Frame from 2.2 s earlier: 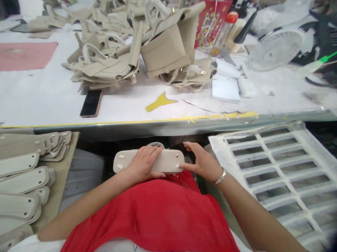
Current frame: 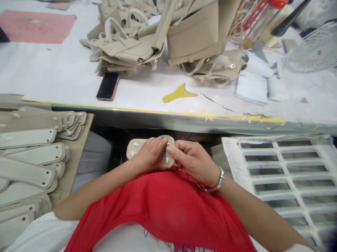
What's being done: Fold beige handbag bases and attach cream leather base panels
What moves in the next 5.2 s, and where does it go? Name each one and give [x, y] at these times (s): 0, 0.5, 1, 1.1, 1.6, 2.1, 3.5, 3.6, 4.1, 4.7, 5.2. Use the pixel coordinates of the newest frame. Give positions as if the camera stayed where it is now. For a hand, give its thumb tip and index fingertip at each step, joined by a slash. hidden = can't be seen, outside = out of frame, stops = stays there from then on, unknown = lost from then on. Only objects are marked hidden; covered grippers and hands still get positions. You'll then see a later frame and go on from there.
beige handbag with cream base panel: [153, 152] [164, 154] [164, 154] [164, 153] [164, 154] [165, 155] [158, 155] [158, 154] [160, 155] stops
left hand: [170, 164]/[171, 141] [166, 168]/[171, 144] [176, 169]/[179, 145] [182, 170]/[183, 146] [190, 169]/[190, 146] [190, 169]/[192, 147] [156, 168]/[163, 155] [156, 167]/[163, 155] [156, 166]/[158, 149] [161, 167]/[163, 159] [166, 164]/[165, 160]
right hand: [172, 148]/[181, 160] [195, 158]/[204, 168] [197, 157]/[204, 166] [196, 157]/[204, 166] [196, 157]/[203, 165] [195, 158]/[205, 165] [171, 170]/[170, 144] [171, 171]/[170, 144] [171, 162]/[171, 144] [166, 166]/[167, 151] [173, 166]/[171, 163]

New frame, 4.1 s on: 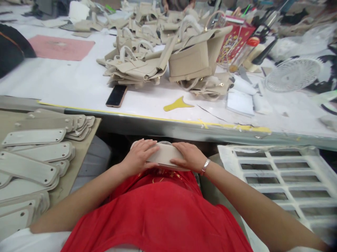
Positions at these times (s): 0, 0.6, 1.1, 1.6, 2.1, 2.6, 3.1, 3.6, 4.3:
left hand: [157, 164]/[160, 148] [163, 164]/[164, 157] [166, 161]/[165, 158] [165, 164]/[165, 164] [163, 168]/[168, 164] [161, 169]/[167, 165] [131, 149]/[132, 144] [130, 154]/[134, 142] [127, 149]/[129, 147]
right hand: [171, 160]/[171, 145] [167, 163]/[168, 150] [173, 163]/[171, 161] [175, 167]/[170, 163] [178, 173]/[172, 164] [188, 156]/[186, 148] [149, 149]/[148, 146] [135, 152]/[138, 138] [136, 160]/[140, 140]

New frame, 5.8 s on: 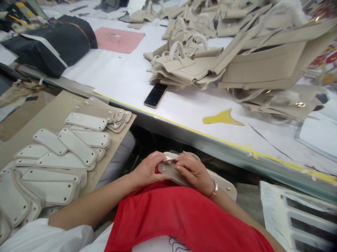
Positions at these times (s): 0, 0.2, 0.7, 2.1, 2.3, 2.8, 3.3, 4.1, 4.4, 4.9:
left hand: [169, 175]/[169, 163] [165, 167]/[170, 166] [168, 183]/[167, 167] [168, 162]/[161, 170] [166, 162]/[158, 170] [166, 162]/[159, 169] [165, 162]/[157, 169] [162, 161]/[156, 166] stops
right hand: [178, 167]/[175, 169] [172, 167]/[168, 155] [174, 168]/[174, 174] [193, 189]/[198, 165] [188, 186]/[193, 163] [178, 183]/[186, 162] [178, 183]/[184, 162] [166, 175]/[172, 156] [164, 174]/[171, 154] [163, 175]/[171, 153]

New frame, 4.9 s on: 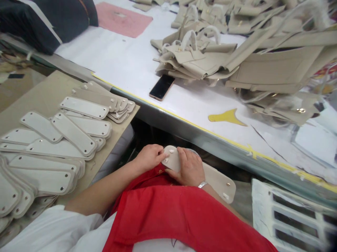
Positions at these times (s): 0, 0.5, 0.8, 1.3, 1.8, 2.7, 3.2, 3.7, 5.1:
left hand: [168, 154]/[160, 159] [169, 157]/[158, 158] [168, 157]/[158, 158] [167, 165]/[173, 163] [173, 178]/[173, 174] [172, 176]/[181, 176] [232, 187]/[236, 183] [180, 159]/[178, 154] [177, 160]/[176, 148]
right hand: [168, 169]/[177, 148] [184, 175]/[188, 156] [172, 171]/[180, 152] [170, 170]/[179, 152] [190, 185]/[190, 167] [196, 191]/[188, 178] [184, 190]/[184, 176] [185, 195]/[186, 176] [238, 196]/[233, 184]

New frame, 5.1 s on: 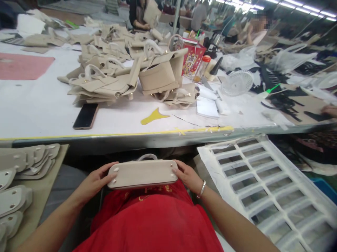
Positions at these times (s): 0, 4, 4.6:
beige handbag with cream base panel: [143, 174] [159, 194] [188, 185]
left hand: [117, 173]/[118, 163] [149, 194]/[146, 166] [194, 160]/[182, 159]
right hand: [174, 168]/[171, 161] [157, 227]/[161, 174] [213, 160]/[195, 169]

